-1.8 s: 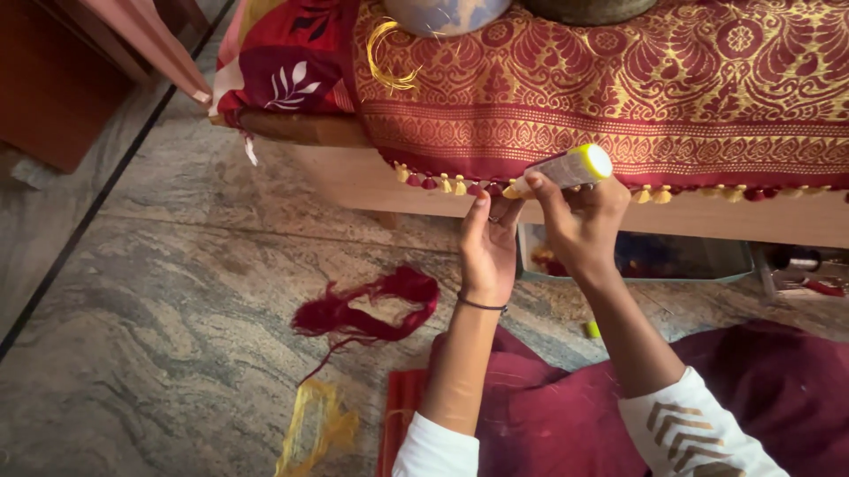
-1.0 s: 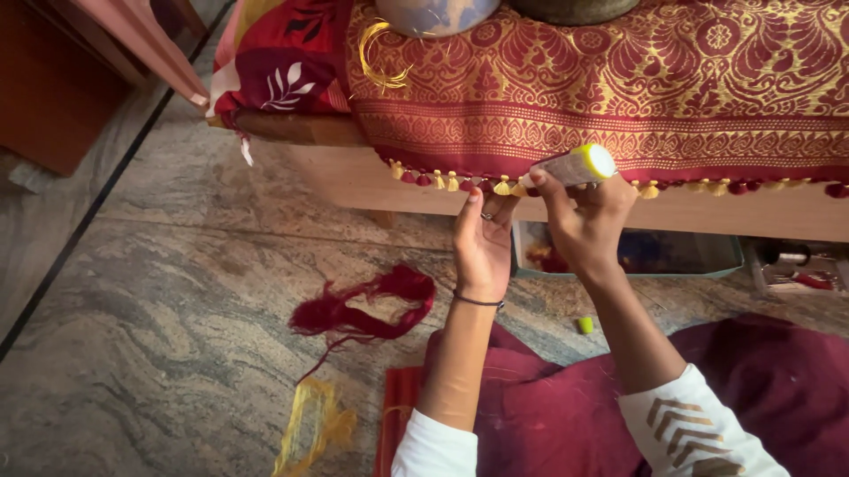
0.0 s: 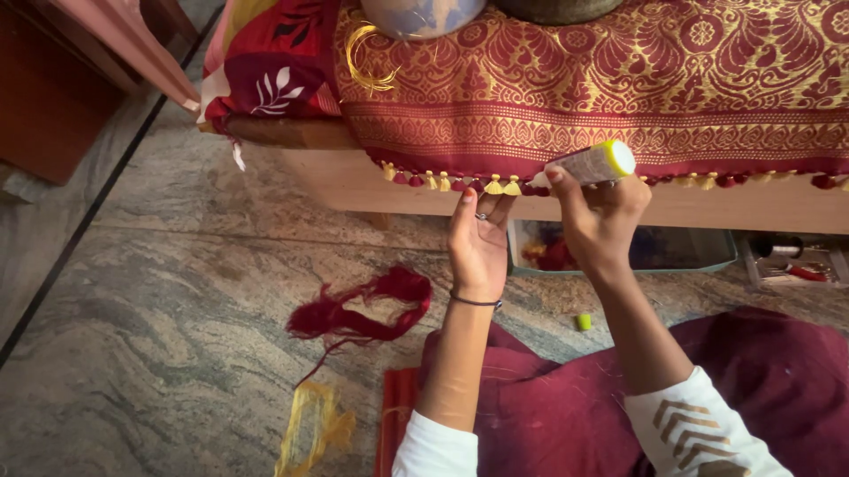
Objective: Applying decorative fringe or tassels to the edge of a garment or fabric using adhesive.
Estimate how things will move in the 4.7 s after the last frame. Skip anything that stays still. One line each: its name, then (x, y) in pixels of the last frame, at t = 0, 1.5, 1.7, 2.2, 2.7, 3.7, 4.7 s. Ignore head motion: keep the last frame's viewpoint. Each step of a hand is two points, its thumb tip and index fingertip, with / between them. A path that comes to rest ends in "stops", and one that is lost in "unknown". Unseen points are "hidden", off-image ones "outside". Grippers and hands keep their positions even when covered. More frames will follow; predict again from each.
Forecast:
white glue bottle with yellow base: (588, 164) (576, 147) (573, 148) (586, 150) (565, 153) (611, 151) (640, 158)
left hand: (465, 194)/(480, 182) (459, 174)/(497, 168) (458, 174)/(497, 166) (463, 175)/(496, 169) (467, 179)/(504, 165) (470, 178)/(509, 165) (505, 178)/(543, 165)
right hand: (553, 166)/(558, 165) (543, 154)/(544, 153) (543, 154)/(544, 153) (552, 152)/(555, 150) (532, 161)/(537, 157) (575, 155)/(580, 156) (609, 159)/(611, 160)

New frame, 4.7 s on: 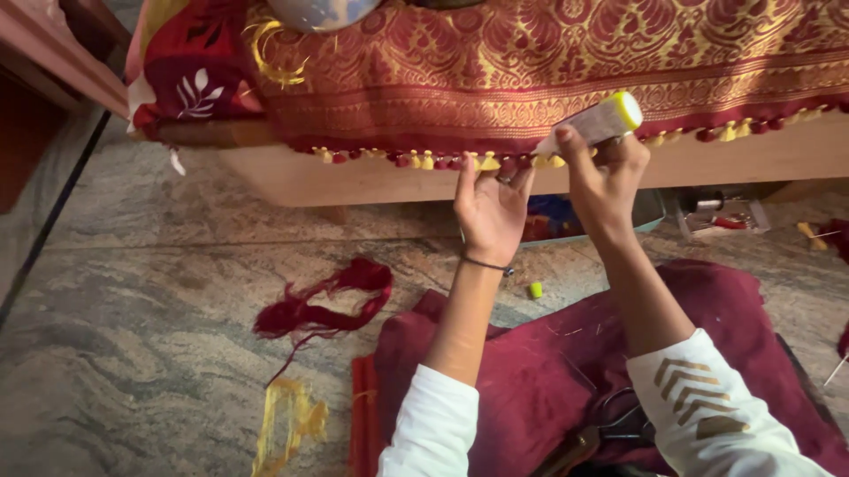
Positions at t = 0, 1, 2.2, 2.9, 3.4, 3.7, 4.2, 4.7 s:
white glue bottle with yellow base: (596, 123) (581, 131) (624, 128) (628, 140) (651, 147) (650, 147) (623, 149) (641, 145)
left hand: (462, 157)/(499, 139) (455, 168)/(498, 157) (469, 168)/(514, 159) (467, 181)/(512, 165) (482, 170)/(524, 160) (514, 169)/(551, 152) (505, 174)/(549, 162) (506, 170)/(552, 150)
right hand: (565, 127)/(568, 128) (547, 136)/(552, 137) (590, 133)/(594, 135) (591, 141)/(598, 141) (613, 148)/(619, 155) (613, 151)/(614, 152) (590, 153)/(597, 151) (603, 149)/(610, 150)

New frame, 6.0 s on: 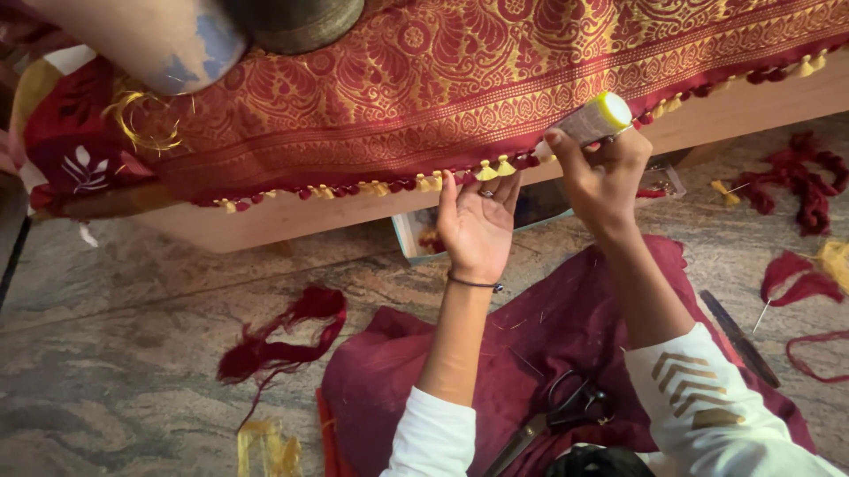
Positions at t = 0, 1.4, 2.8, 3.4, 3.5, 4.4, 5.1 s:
white glue bottle with yellow base: (588, 125) (601, 130) (644, 114) (654, 117) (647, 116) (642, 124) (663, 115)
left hand: (443, 176)/(489, 152) (474, 170)/(511, 160) (473, 167)/(523, 154) (522, 168)/(572, 154) (520, 167)/(570, 145) (523, 175)/(562, 152) (518, 176)/(556, 155)
right hand: (554, 131)/(555, 131) (567, 138)/(576, 140) (606, 118)/(616, 119) (613, 130)/(614, 129) (607, 132)/(607, 129) (601, 138)/(607, 132) (618, 126)/(629, 124)

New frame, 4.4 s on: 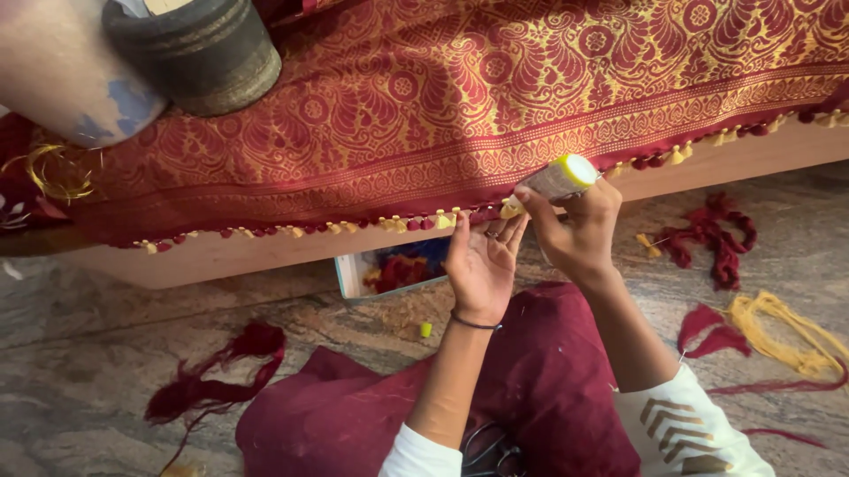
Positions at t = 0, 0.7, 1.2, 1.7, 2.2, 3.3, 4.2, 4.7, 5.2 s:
white glue bottle with yellow base: (556, 182) (574, 175) (581, 170) (578, 170) (592, 169) (609, 165) (577, 165) (600, 156) (587, 164)
left hand: (458, 216)/(493, 199) (454, 218)/(487, 201) (453, 217)/(491, 199) (451, 217)/(487, 196) (452, 218)/(490, 202) (451, 220)/(491, 201) (475, 195)/(502, 179) (476, 194)/(502, 175) (476, 195)/(506, 181)
right hand: (523, 190)/(528, 186) (538, 181)/(547, 179) (546, 173)/(555, 176) (544, 175)/(554, 176) (556, 173)/(565, 172) (575, 167)/(583, 166) (546, 175)/(551, 173) (569, 161)/(572, 160) (559, 170)/(565, 168)

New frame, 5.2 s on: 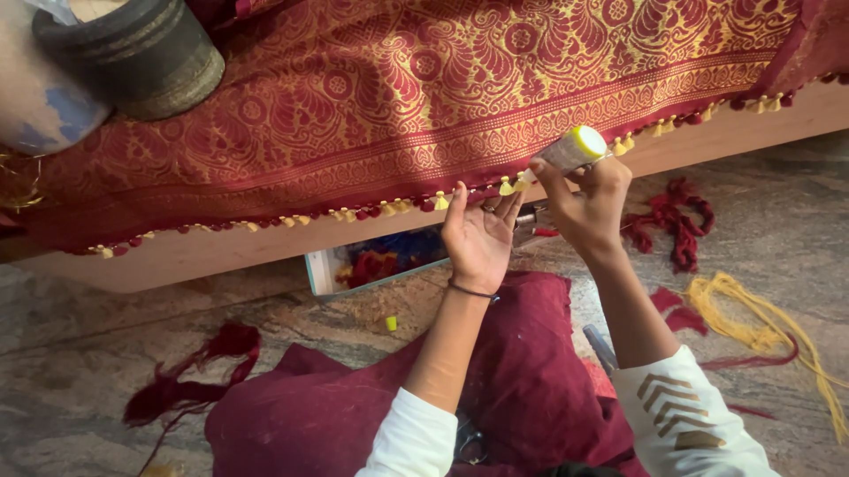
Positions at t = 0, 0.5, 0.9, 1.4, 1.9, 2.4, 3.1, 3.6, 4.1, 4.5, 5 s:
white glue bottle with yellow base: (566, 152) (590, 147) (592, 149) (612, 147) (619, 148) (618, 149) (622, 154) (642, 153) (638, 159) (666, 160) (650, 165)
left hand: (457, 186)/(487, 171) (457, 187)/(496, 176) (458, 188)/(499, 175) (465, 188)/(498, 177) (465, 188)/(501, 178) (464, 190)/(499, 183) (488, 179)/(516, 164) (489, 181)/(521, 164) (491, 184)/(524, 170) stops
right hand: (538, 158)/(545, 156) (558, 152)/(565, 151) (561, 152)/(568, 150) (579, 149)/(587, 148) (583, 148)/(595, 147) (583, 148)/(592, 148) (586, 157)/(593, 154) (603, 155)/(610, 149) (602, 159)/(613, 156) (631, 157)/(644, 151) (614, 163)/(626, 162)

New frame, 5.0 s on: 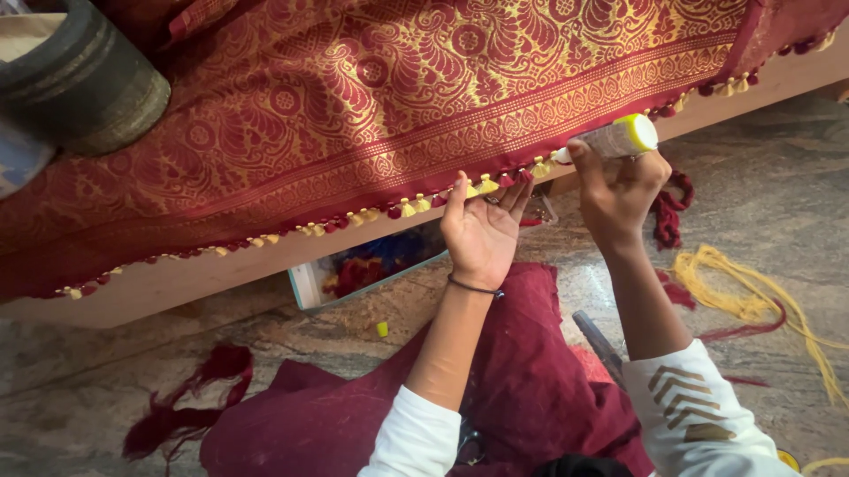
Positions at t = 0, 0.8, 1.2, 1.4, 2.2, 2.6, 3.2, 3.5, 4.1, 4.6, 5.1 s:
white glue bottle with yellow base: (610, 140) (662, 125) (646, 134) (640, 141) (670, 138) (682, 134) (704, 137) (695, 142) (772, 144) (734, 151) (730, 159)
left hand: (458, 177)/(488, 161) (576, 164)/(578, 149) (574, 178)/(572, 169) (576, 179)/(577, 172) (577, 183)/(572, 176) (578, 185)/(572, 182) (578, 189)/(571, 179) (580, 191)/(573, 179) (614, 174)/(625, 173) (621, 212)/(617, 231) (610, 201)/(637, 187)
right hand: (574, 142)/(587, 139) (635, 126)/(632, 122) (614, 142)/(615, 141) (602, 148)/(607, 146) (631, 139)/(640, 137) (646, 134)/(652, 134) (666, 136)/(679, 133) (656, 140)/(667, 140) (748, 139)/(752, 130) (698, 158)/(689, 152) (692, 163)/(680, 159)

